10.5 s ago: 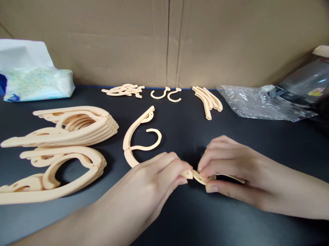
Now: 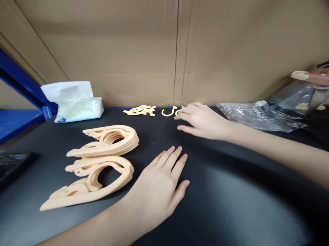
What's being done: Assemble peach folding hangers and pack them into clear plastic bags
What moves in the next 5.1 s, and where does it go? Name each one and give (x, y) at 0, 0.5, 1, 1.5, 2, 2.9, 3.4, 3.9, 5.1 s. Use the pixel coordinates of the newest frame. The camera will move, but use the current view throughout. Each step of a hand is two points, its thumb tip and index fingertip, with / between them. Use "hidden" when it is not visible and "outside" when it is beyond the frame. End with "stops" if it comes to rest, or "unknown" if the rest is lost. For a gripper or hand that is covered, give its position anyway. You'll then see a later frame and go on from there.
peach hanger end clip: hidden hidden (168, 111) (188, 149) (186, 151) (186, 151) (186, 151) (191, 164) (195, 165)
peach hanger end clip: hidden hidden hidden hidden hidden (153, 109) (186, 149) (190, 157) (194, 157)
peach hanger hook: (178, 112) (178, 112) (178, 112) (178, 112) (178, 112) (178, 112) (178, 112) (182, 116) (181, 154)
left hand: (186, 177)/(187, 156) (187, 181)/(187, 157) (186, 181)/(187, 158) (189, 179)/(192, 158) (187, 180)/(187, 155) (185, 179)/(186, 156) (185, 176)/(187, 156) (176, 174)/(191, 168) (181, 173)/(189, 161)
right hand: (179, 127)/(177, 120) (151, 109)/(155, 111) (166, 107)/(169, 111) (202, 152)/(200, 151) (163, 111)/(163, 109) (156, 109)/(159, 111) (198, 145)/(201, 147) (182, 123)/(183, 124) (209, 126)/(207, 124)

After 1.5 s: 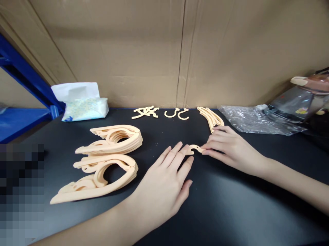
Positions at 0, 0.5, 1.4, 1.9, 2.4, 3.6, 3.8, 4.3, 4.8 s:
peach hanger end clip: (191, 149) (189, 151) (189, 151) (189, 151) (194, 163) (198, 164) (198, 164) (198, 164) (201, 173)
peach hanger end clip: hidden hidden (157, 110) (188, 149) (193, 157) (196, 157) (196, 157) (196, 157) (203, 163)
peach hanger hook: (182, 114) (182, 114) (182, 114) (182, 114) (184, 118) (184, 154) (184, 153) (189, 158) (189, 163)
peach curved hanger arm: hidden hidden hidden hidden hidden (210, 118) (212, 119) (203, 127) (200, 130)
peach curved hanger arm: hidden hidden hidden hidden hidden (208, 118) (208, 120) (200, 132) (196, 148)
left hand: (192, 178)/(194, 158) (189, 179)/(189, 156) (188, 178)/(189, 156) (187, 175)/(189, 156) (179, 173)/(193, 168) (184, 172)/(192, 161) (184, 171)/(192, 160) (189, 176)/(198, 166) (196, 183)/(203, 172)
right hand: (204, 152)/(202, 152) (166, 112)/(166, 111) (160, 110)/(162, 112) (201, 145)/(202, 148) (184, 124)/(185, 125) (211, 127)/(209, 126) (210, 133)/(209, 131) (208, 143)/(202, 141) (210, 137)/(200, 137)

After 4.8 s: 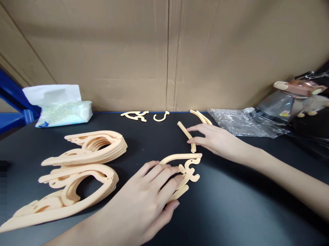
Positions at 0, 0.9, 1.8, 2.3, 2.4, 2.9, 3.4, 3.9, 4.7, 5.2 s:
peach hanger end clip: (185, 184) (185, 194) stops
peach hanger hook: (175, 172) (165, 182) (165, 182) (165, 182) (165, 182) (169, 178) (168, 177) (176, 168) (181, 141) (181, 139)
peach curved hanger arm: (187, 135) (184, 159) (178, 156) (178, 157) (179, 155) (183, 139) (182, 139) (182, 139) (182, 139) (181, 155)
peach curved hanger arm: (179, 156) (171, 158) (178, 151) (178, 153) (179, 151) (183, 135) (182, 138) stops
left hand: (179, 196)/(188, 181) (172, 180)/(184, 165) (156, 168)/(167, 158) (152, 168)/(164, 161) (151, 167)/(164, 159) (171, 181)/(179, 179) (159, 173)/(168, 174) (166, 171)/(176, 166) (165, 176)/(172, 173) (167, 174)/(169, 159)
right hand: (199, 142)/(188, 142) (185, 161)/(184, 161) (187, 152)/(183, 152) (186, 162)/(185, 158) (186, 158)/(184, 156) (193, 140)/(191, 139) (184, 175)/(178, 169) (184, 170)/(191, 178) (190, 145)/(189, 147) (192, 146)/(195, 152)

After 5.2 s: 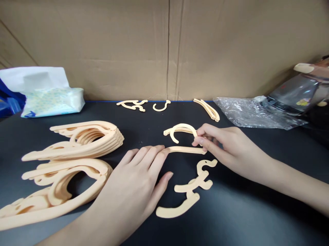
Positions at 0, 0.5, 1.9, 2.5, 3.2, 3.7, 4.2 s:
peach hanger hook: (184, 131) (179, 141) (184, 135) (185, 137) (184, 136) (185, 141) (185, 143)
peach curved hanger arm: (184, 150) (174, 168) (164, 176) (165, 180) (166, 178) (171, 180) (169, 184)
left hand: (167, 170)/(170, 153) (152, 168)/(161, 159) (176, 175)/(177, 183) (176, 177)/(183, 174) (177, 177)/(187, 166) (180, 184)/(187, 171) (183, 189)/(193, 182)
right hand: (197, 138)/(200, 145) (187, 150)/(192, 161) (189, 157)/(178, 139) (191, 161)/(177, 141) (190, 160)/(177, 142) (192, 168)/(186, 158) (194, 179)/(190, 164)

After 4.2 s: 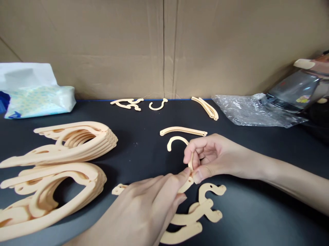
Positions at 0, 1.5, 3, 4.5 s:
peach hanger hook: (182, 144) (155, 138) (165, 145) (168, 147)
peach curved hanger arm: (164, 191) (141, 207) (140, 217) (141, 219)
peach curved hanger arm: (183, 130) (184, 129) (192, 173) (193, 178)
left hand: (180, 195)/(192, 187) (165, 156)/(162, 168) (173, 165)/(176, 178) (175, 170)/(180, 171)
right hand: (192, 184)/(188, 167) (197, 127)/(195, 134) (186, 181)/(209, 174) (187, 189)/(210, 178)

